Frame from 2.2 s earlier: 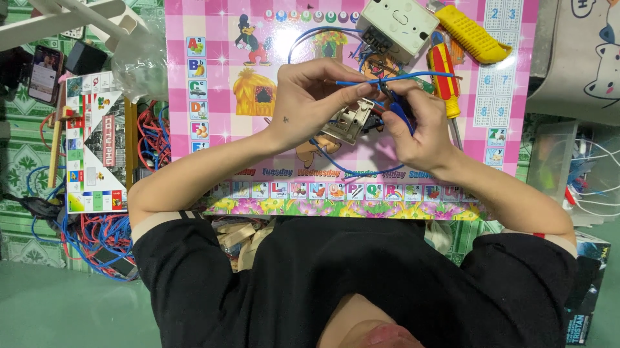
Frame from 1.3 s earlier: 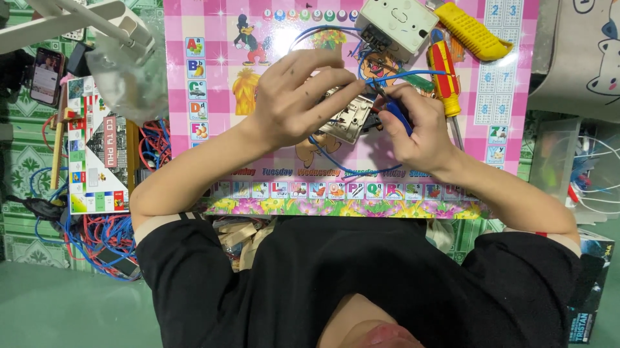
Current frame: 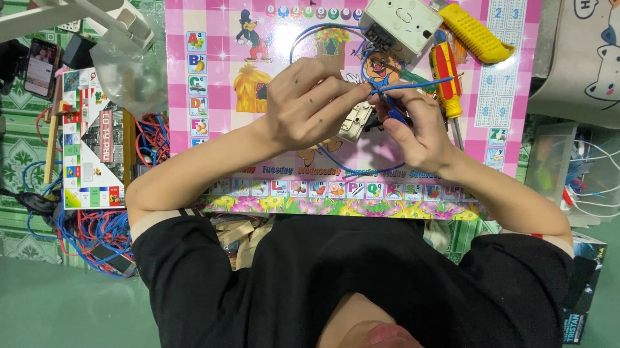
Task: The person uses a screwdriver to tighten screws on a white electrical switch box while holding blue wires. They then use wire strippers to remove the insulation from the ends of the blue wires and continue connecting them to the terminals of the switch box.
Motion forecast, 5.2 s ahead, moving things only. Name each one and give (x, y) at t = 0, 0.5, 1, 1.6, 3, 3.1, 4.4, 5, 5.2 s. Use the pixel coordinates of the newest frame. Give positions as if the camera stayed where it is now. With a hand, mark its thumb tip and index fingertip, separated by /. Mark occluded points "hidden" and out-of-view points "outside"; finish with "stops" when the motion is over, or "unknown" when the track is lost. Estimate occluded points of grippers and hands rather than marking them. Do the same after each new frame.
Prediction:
left hand: (356, 94)/(366, 87) (356, 91)/(364, 85) (358, 88)/(366, 84) (356, 93)/(364, 86) (371, 92)/(363, 87) (367, 94)/(363, 86) (366, 86)/(358, 89) stops

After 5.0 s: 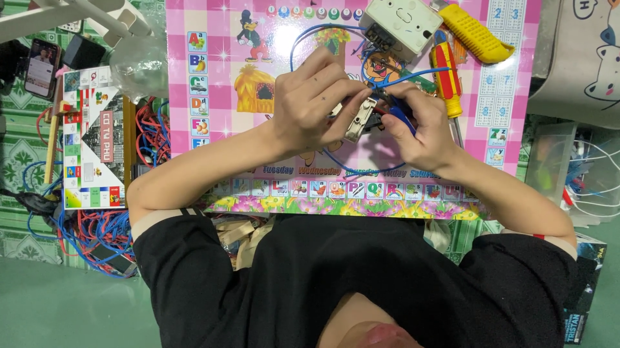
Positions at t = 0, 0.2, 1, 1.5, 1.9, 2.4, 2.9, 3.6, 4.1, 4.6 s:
left hand: (368, 86)/(358, 90) (366, 85)/(356, 90) (365, 86)/(354, 88) (367, 82)/(356, 87) (369, 83)/(366, 77) (358, 78)/(364, 82) (363, 92)/(368, 89) (345, 75)/(362, 78) (351, 83)/(364, 80) (369, 86)/(363, 81)

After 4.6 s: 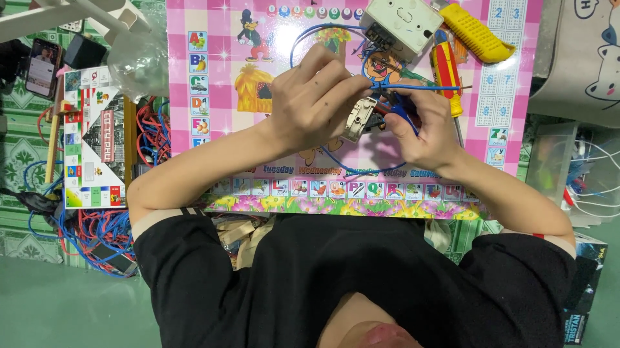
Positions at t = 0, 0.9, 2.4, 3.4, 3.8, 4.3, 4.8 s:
blue wire: (409, 87) (410, 77) (405, 71) (397, 67) stops
blue-handled wire strippers: (398, 110) (395, 102) (407, 97) (408, 92) stops
left hand: (370, 86)/(363, 80) (376, 85)/(367, 82) (363, 71)/(360, 68) (357, 64)/(358, 64) (355, 64)/(358, 64) (353, 62)/(357, 64) (359, 62)/(357, 65)
right hand: (388, 116)/(388, 90) (397, 112)/(376, 99) (405, 107)/(392, 83) (409, 101)/(398, 78) stops

